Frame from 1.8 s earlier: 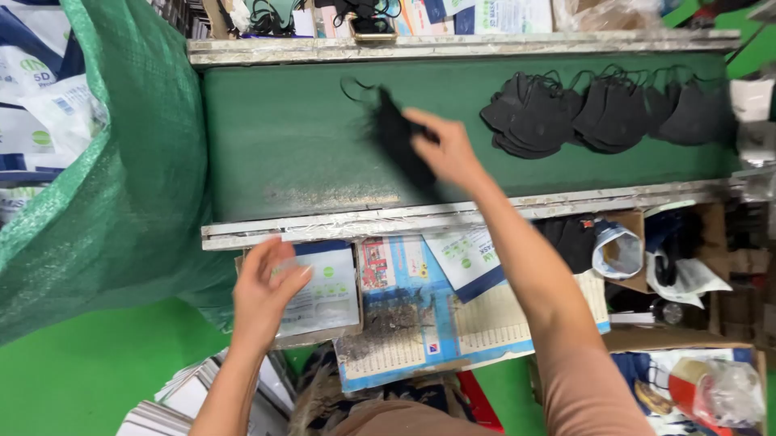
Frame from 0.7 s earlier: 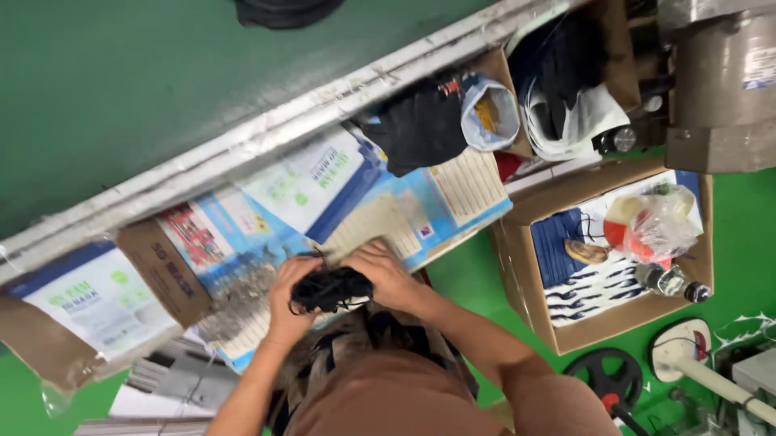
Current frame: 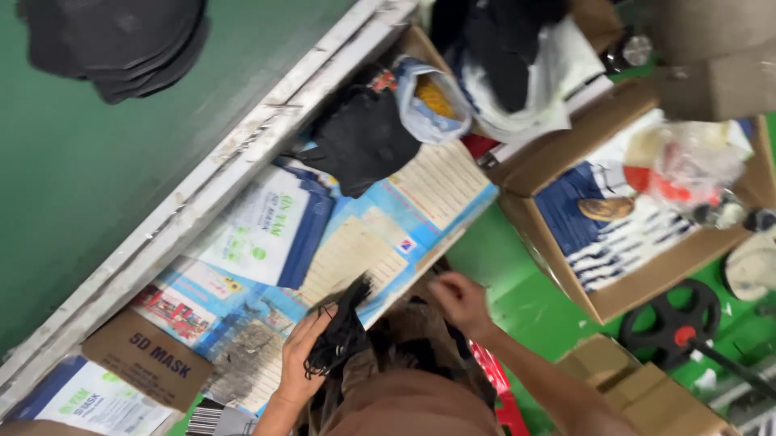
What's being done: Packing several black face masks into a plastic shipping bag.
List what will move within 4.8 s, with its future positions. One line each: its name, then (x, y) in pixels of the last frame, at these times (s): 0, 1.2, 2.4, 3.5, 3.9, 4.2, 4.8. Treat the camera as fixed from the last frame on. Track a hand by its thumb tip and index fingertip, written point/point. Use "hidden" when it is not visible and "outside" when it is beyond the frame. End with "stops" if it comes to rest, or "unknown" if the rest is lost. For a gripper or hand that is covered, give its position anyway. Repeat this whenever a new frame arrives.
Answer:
stack of black face masks: (341, 329) (374, 325) (383, 333) (302, 387) (424, 238) (416, 232) (391, 282)
white and blue plastic mask bag: (264, 225) (264, 225) (264, 225) (264, 225) (264, 225) (289, 219) (290, 331)
left hand: (331, 343)/(333, 309) (352, 340)/(353, 329) outside/(284, 366) (288, 384)/(291, 364) (313, 300)/(309, 297) (334, 253)/(331, 249) (310, 344)/(304, 343)

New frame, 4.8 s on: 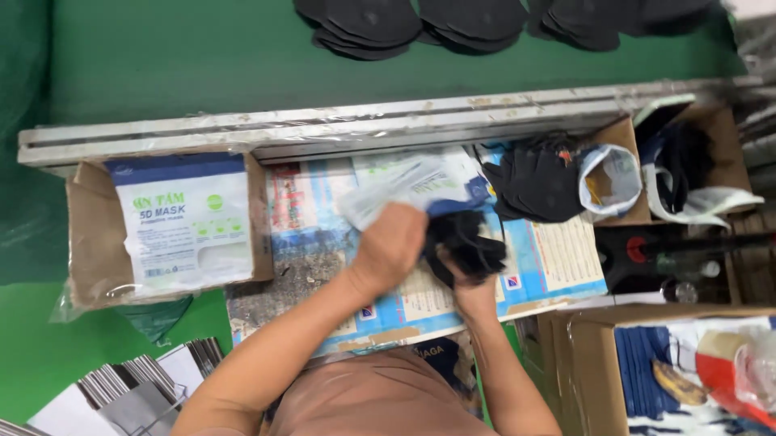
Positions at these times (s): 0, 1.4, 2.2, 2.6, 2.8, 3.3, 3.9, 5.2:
stack of black face masks: (361, 24) (361, 24) (361, 24) (361, 24) (361, 24) (361, 24) (287, 45) (353, 270)
white and blue plastic mask bag: (406, 194) (390, 304) (397, 278) (387, 262) (371, 247) hidden hidden hidden
left hand: (412, 214)/(411, 208) (402, 265)/(421, 255) (408, 262)/(404, 253) (369, 213)/(371, 207) (308, 164)/(308, 163) (73, 114)/(72, 98) (251, 186)/(217, 143) (353, 291)/(345, 274)
right hand: (441, 252)/(449, 238) (435, 278)/(423, 264) (418, 276)/(425, 274) (452, 266)/(456, 267) (462, 231)/(460, 218) (260, 37)/outside (319, 44)/(291, 10) (353, 293)/(364, 250)

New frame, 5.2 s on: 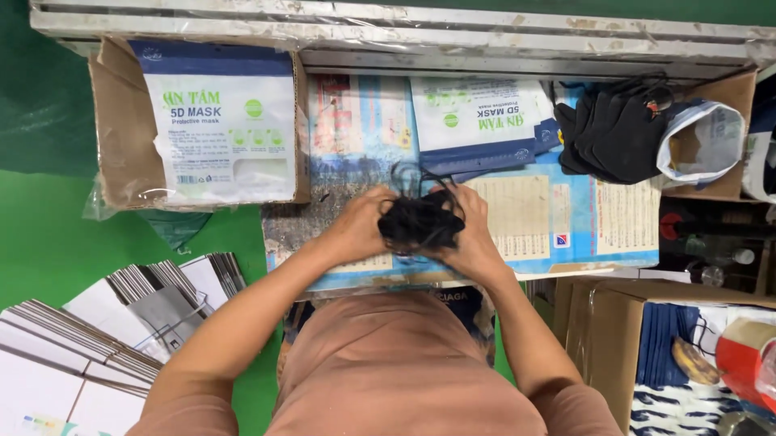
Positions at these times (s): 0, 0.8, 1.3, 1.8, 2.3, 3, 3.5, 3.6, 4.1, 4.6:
stack of black face masks: (420, 220) (410, 218) (420, 228) (430, 272) (458, 265) (541, 208) (530, 211) (522, 218) (517, 247) hidden
white and blue plastic mask bag: (475, 124) (475, 124) (475, 124) (475, 124) (475, 124) (486, 133) (488, 131) (486, 139) (457, 192) (471, 248)
left hand: (414, 241)/(407, 222) (397, 240)/(393, 224) (402, 279)/(408, 242) (418, 266)/(430, 236) (437, 236)/(461, 216) (469, 168)/(468, 166) (500, 182)/(490, 182) (498, 203)/(489, 202) (498, 253)/(504, 230) (515, 242)/(508, 215)
right hand: (415, 244)/(433, 200) (405, 246)/(421, 193) (431, 256)/(446, 213) (441, 255)/(451, 241) (463, 257)/(464, 213) (510, 212)/(513, 196) (491, 214)/(490, 193) (496, 220)/(481, 204) (492, 245)/(495, 212) (510, 244)/(508, 229)

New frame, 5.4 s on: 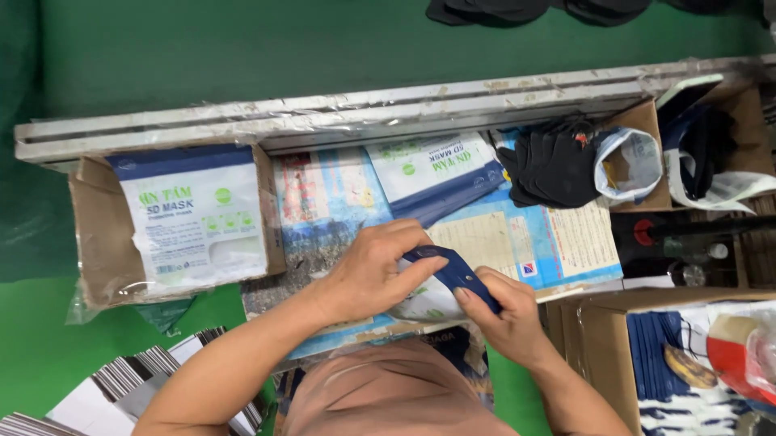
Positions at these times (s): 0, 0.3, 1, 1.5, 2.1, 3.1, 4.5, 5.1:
stack of black face masks: (491, 10) (491, 10) (491, 10) outside (382, 237) (390, 276) (469, 258) (501, 234)
left hand: (439, 264)/(427, 254) (416, 233)/(411, 211) (369, 240)/(366, 235) (374, 256)/(372, 253) (377, 256)/(374, 239) (399, 296)/(389, 261) (427, 239)/(440, 221) (431, 201)/(431, 197)
right hand: (463, 294)/(472, 296) (531, 264)/(524, 263) (413, 172)/(425, 134) (471, 0)/outside (398, 290)/(392, 207) (391, 296)/(397, 255) (456, 268)/(454, 245) (465, 241)/(467, 231)

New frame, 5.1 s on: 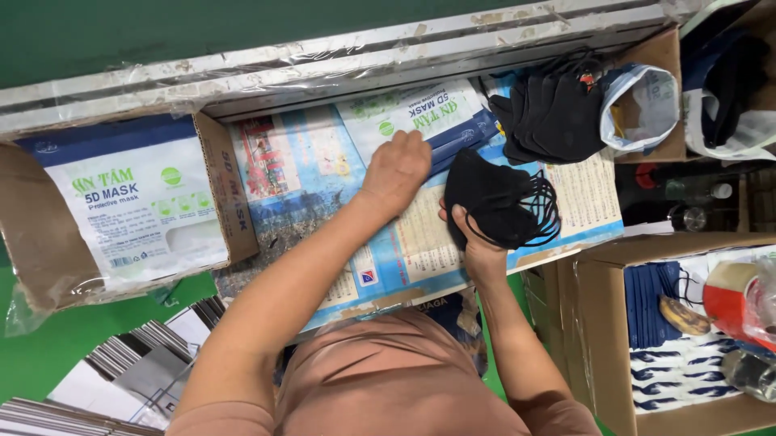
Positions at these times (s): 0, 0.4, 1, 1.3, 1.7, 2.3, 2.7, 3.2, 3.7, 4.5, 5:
stack of black face masks: (493, 202) (484, 200) (464, 274) hidden hidden hidden hidden hidden hidden hidden hidden
stack of black face masks: outside outside outside outside outside outside outside outside outside (349, 242) (360, 259)
white and blue plastic mask bag: (421, 125) (406, 171) (394, 222) (414, 249) (449, 271) (418, 270) (425, 268) hidden hidden hidden hidden
left hand: (415, 166)/(415, 161) (428, 183)/(421, 183) (447, 274)/(454, 257) (469, 294)/(478, 265) (456, 260)/(442, 253) (404, 248)/(397, 242) (412, 255)/(403, 241) outside (233, 254)/(230, 242) (358, 258)/(342, 205) (354, 295)/(361, 262)
right hand: (455, 208)/(457, 197) (447, 215)/(448, 202) (437, 271)/(441, 245) (444, 268)/(446, 248) (471, 256)/(477, 234) (452, 279)/(456, 281) (449, 276)/(448, 268) (378, 109)/(380, 81) outside (376, 262)/(375, 222) (382, 280)/(387, 230)

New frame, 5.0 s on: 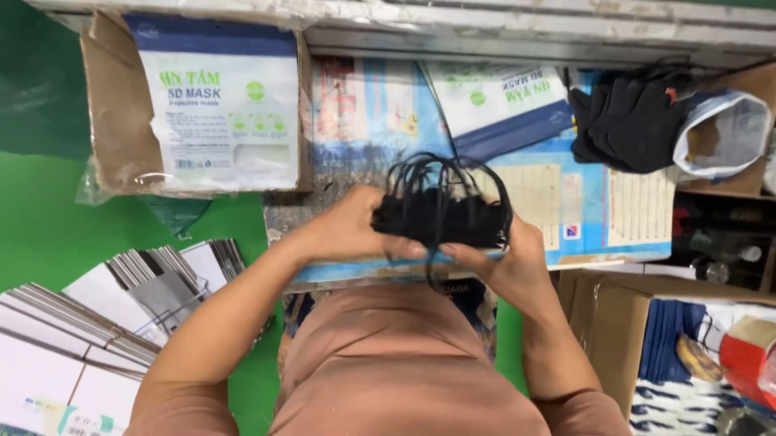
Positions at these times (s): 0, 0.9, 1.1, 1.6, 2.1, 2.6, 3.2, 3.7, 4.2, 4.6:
stack of black face masks: (441, 216) (473, 267) (504, 255) (537, 208) (597, 197) (560, 205) hidden hidden hidden hidden
white and blue plastic mask bag: (500, 107) (500, 107) (500, 107) (486, 117) (475, 121) (493, 124) (476, 208) (515, 234) (514, 219) (490, 162)
left hand: (420, 252)/(425, 223) (432, 261)/(453, 243) (462, 222)/(487, 205) (485, 171)/(499, 140) (485, 165)/(488, 158) (520, 188)/(523, 173) (538, 277)/(556, 245) (551, 226)/(538, 215) (531, 192)/(529, 178) (451, 103)/(427, 85)
right hand: (444, 245)/(462, 197) (458, 248)/(455, 201) (485, 248)/(481, 199) (526, 223)/(539, 197) (531, 205)/(548, 178) (505, 213)/(505, 194) (514, 237)/(516, 216) (537, 232)/(541, 215) (551, 249)/(554, 246) (572, 215)/(571, 212)

